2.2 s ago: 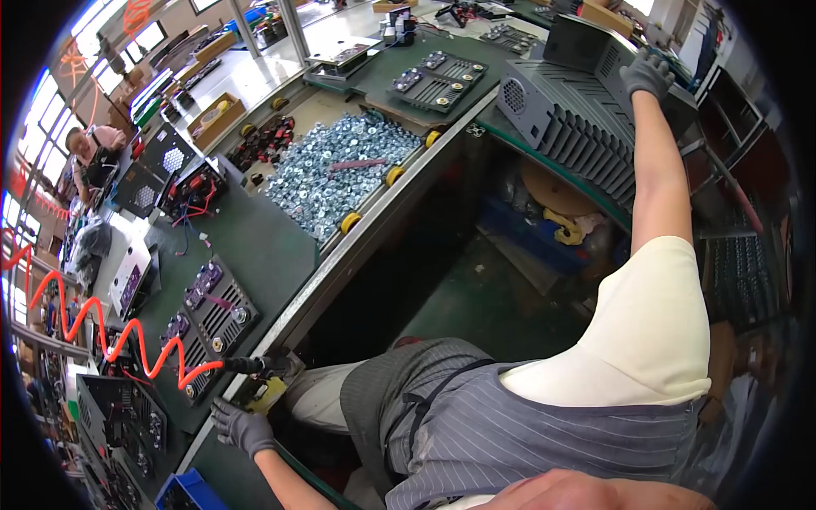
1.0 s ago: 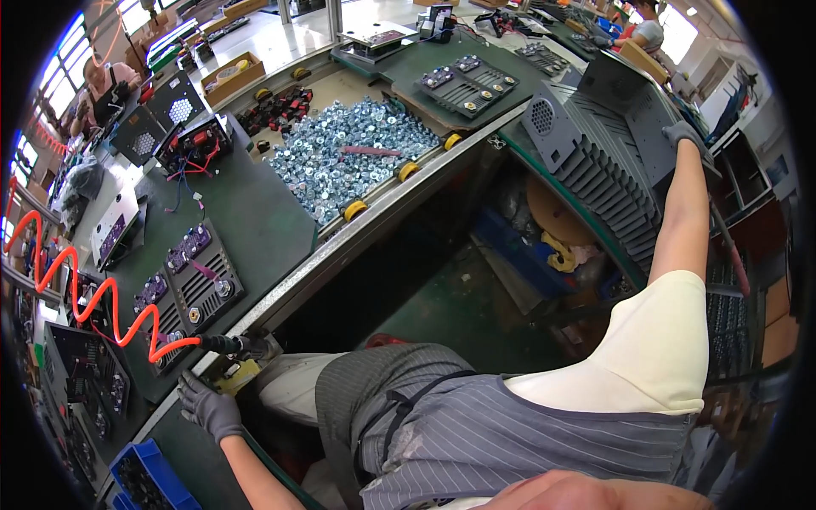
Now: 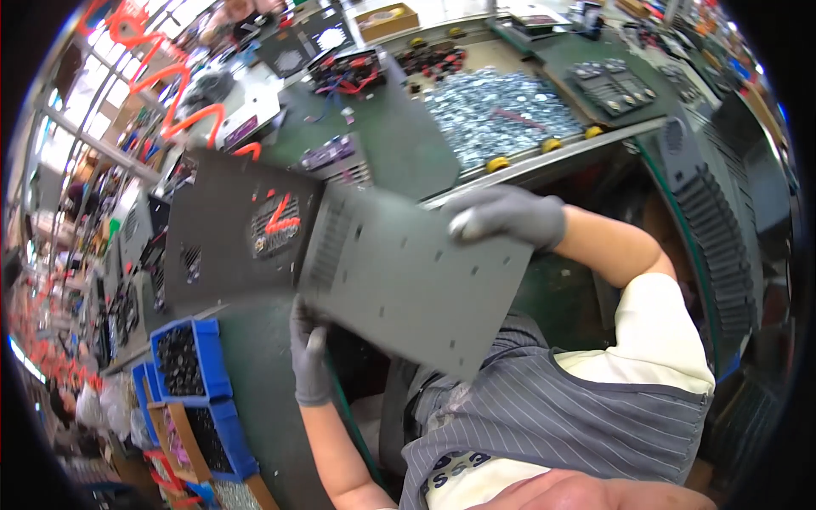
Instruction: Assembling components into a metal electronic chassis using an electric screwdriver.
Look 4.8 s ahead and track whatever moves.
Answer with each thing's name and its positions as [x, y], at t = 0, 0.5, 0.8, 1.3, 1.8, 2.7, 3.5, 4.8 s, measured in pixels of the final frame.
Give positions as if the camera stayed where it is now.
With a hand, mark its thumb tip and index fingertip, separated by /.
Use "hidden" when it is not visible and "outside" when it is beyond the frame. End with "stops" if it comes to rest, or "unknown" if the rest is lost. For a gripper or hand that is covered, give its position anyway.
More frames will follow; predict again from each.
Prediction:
gray vented metal chassis: [411, 280] [342, 417] [297, 349] [285, 340] [281, 344] [269, 363] stops
gray vented metal chassis: [236, 229] outside [328, 500] [301, 420] [318, 408] [328, 406] stops
left hand: [324, 332]/[311, 294] outside/[261, 504] outside [343, 441]/[336, 423] [391, 424]/[341, 421] [392, 421]/[348, 407] [391, 418]/[351, 405] [374, 433]/[318, 423]
right hand: [467, 230]/[447, 231] [343, 390]/[317, 374] [300, 310]/[292, 301] [299, 309]/[293, 296] [306, 317]/[288, 294] [209, 366]/[193, 380] [208, 374]/[185, 381] [298, 391]/[290, 399]

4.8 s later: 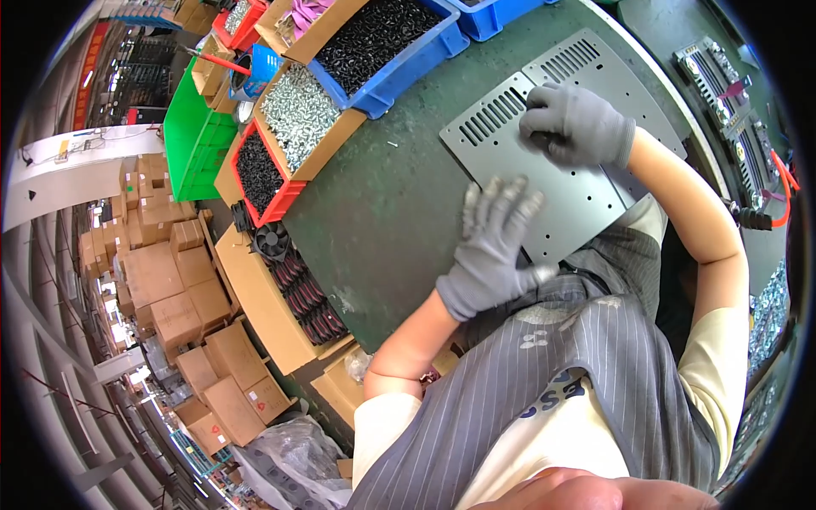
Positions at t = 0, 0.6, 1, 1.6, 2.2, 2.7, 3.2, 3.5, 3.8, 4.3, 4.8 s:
round black rubber foot: hidden [565, 129] [565, 129] [565, 129] [565, 129] [565, 129] [565, 129] [567, 137] [569, 147] stops
round black rubber foot: hidden [566, 149] [566, 149] [566, 149] [566, 149] [567, 149] [555, 182] stops
round black rubber foot: hidden hidden hidden hidden hidden [615, 83] [615, 99] [615, 109] [624, 100] [627, 120] [627, 120]
left hand: [557, 274]/[536, 191] [572, 175]/[562, 108] [564, 173]/[558, 109] [563, 143]/[545, 101] [554, 134]/[542, 101] [569, 162]/[569, 140] [547, 174]/[541, 160] [560, 145]/[553, 122] [564, 174]/[559, 145] [369, 162]/[359, 144] [336, 120]/[314, 108]
right hand: [557, 144]/[535, 132] [589, 169]/[599, 84] [611, 131]/[616, 71] outside [529, 10]/outside [613, 93]/[609, 78] [618, 147]/[610, 125] [612, 137]/[607, 121] [631, 115]/[628, 94] [640, 123]/[634, 99] [703, 231]/[686, 223]

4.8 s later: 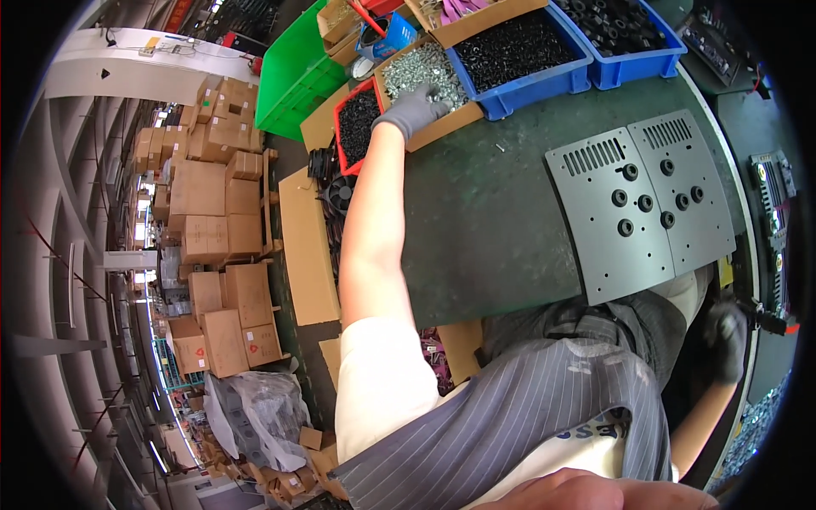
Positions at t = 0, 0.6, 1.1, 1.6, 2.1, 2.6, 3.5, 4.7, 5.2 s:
power screwdriver with red bit: [755, 316] [741, 303] [746, 306] [770, 365] [723, 321] [670, 286] [690, 290] [716, 296] [742, 255]
handful of silver screws: hidden [426, 85] [406, 85] [413, 123] [490, 184] [476, 234] [534, 232] [604, 288] [625, 284]
left hand: [452, 105]/[432, 86] [437, 96]/[431, 89] [399, 72]/[407, 64] [413, 108]/[417, 89] [482, 164]/[495, 146] [476, 208]/[498, 202] [531, 189]/[542, 197] [612, 246]/[622, 255] [631, 238]/[644, 253]
right hand: [731, 323]/[718, 312] [742, 323]/[754, 307] [734, 315]/[745, 292] [757, 344]/[768, 321] [689, 309]/[707, 249] [703, 287]/[715, 223] [713, 300]/[732, 230] [733, 310]/[756, 266] [764, 259]/[749, 179]

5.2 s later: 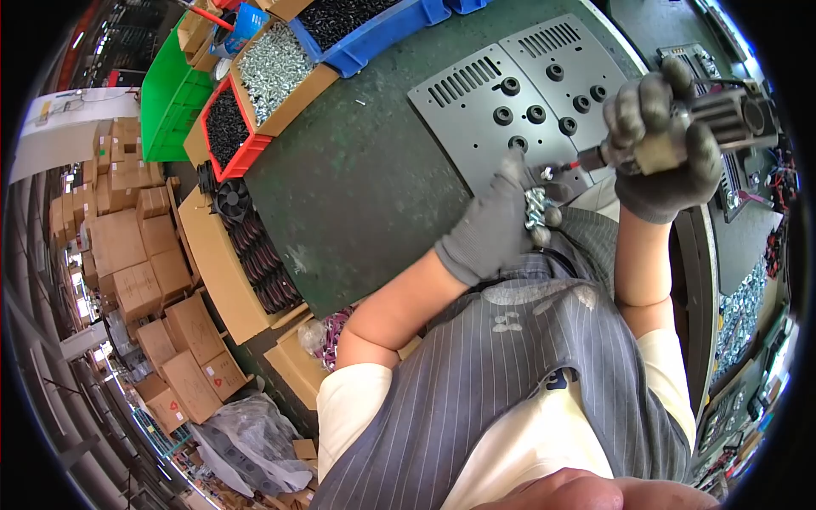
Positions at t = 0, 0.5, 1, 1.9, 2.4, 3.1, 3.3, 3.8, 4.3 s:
power screwdriver with red bit: [676, 134] [622, 60] [463, 0] [428, 17] [448, 7] [646, 96] [653, 113] [686, 143] [641, 50]
handful of silver screws: [535, 208] hidden hidden hidden hidden [476, 175] [489, 180] [512, 190] hidden
round black rubber foot: [502, 116] [477, 100] [433, 105] [429, 105] [431, 97] stops
left hand: [527, 156]/[550, 169] [487, 112]/[473, 88] [451, 107]/[441, 88] [455, 105]/[444, 96] [433, 94]/[424, 84] [476, 135]/[499, 130] [491, 141]/[517, 138] [521, 145]/[549, 152] [511, 95]/[495, 70]
right hand: [706, 140]/[660, 52] [632, 49]/[592, 3] [433, 13]/outside [392, 47]/[391, 29] [416, 27]/outside [668, 111]/[621, 29] [672, 118]/[637, 44] [701, 168]/[681, 87] [645, 38]/[623, 9]

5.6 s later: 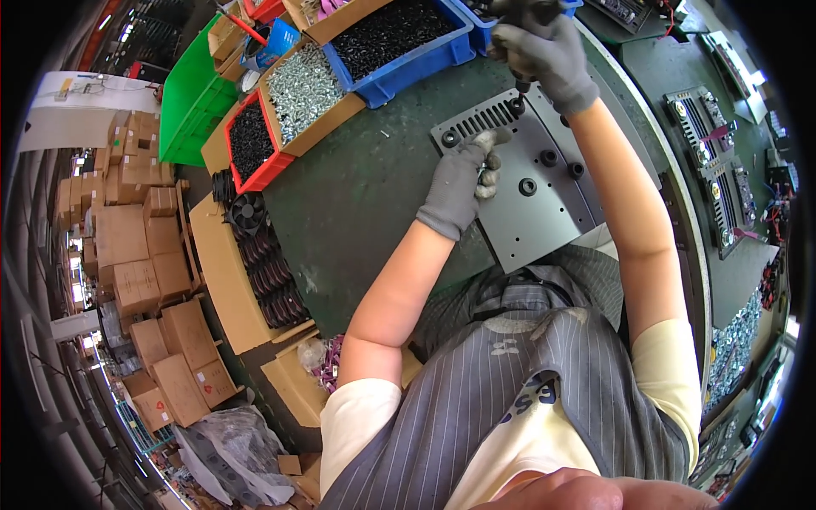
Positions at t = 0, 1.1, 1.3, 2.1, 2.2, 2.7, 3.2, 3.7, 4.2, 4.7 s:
power screwdriver with red bit: [533, 28] [700, 169] [687, 126] [560, 19] [551, 17] [541, 13] [631, 93] [692, 188] [714, 197] [726, 237]
handful of silver screws: [482, 175] [545, 204] hidden hidden hidden [464, 169] [484, 196] [520, 203] [561, 212] [573, 214]
round black rubber foot: [570, 119] [570, 119] [570, 119] [532, 100] [530, 99] [541, 95] stops
left hand: [488, 140]/[506, 138] [565, 157]/[567, 190] [559, 119]/[541, 100] [539, 105]/[529, 92] [536, 105]/[526, 92] [466, 139]/[484, 134] [485, 155]/[502, 155] [529, 166]/[547, 164] [575, 177]/[599, 187] [590, 179]/[610, 190]
right hand: [507, 34]/[509, 8] [722, 176]/[707, 120] [702, 124]/[683, 83] [531, 27]/[533, 12] [523, 31]/[526, 18] [520, 26]/[515, 13] [630, 96]/[608, 41] [693, 201]/[693, 137] [733, 217]/[722, 159] [726, 255]/[739, 216]

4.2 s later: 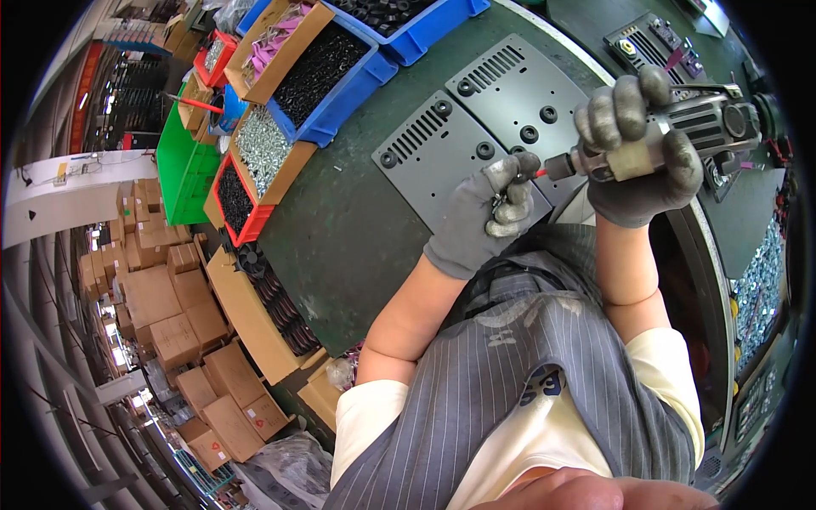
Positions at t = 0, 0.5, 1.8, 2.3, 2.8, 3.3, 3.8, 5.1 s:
power screwdriver with red bit: [657, 138] [684, 184] [669, 74] outside outside [606, 24] [647, 146] [615, 186]
handful of silver screws: [498, 203] [517, 200] hidden hidden hidden hidden [434, 138] [476, 227]
round black rubber foot: [548, 113] [548, 113] [534, 88] [525, 50] [520, 54] [515, 49] stops
left hand: [505, 163]/[536, 165] [527, 159]/[554, 164] [538, 94]/[527, 82] [534, 58]/[521, 46] [527, 51]/[514, 50] [516, 41]/[509, 35] [428, 113]/[441, 97] [475, 183]/[505, 181]
right hand: [690, 156]/[655, 87] [689, 208]/[698, 152] [671, 71]/[648, 29] outside outside [575, 40]/outside [628, 168]/[612, 103] [630, 207]/[624, 126]

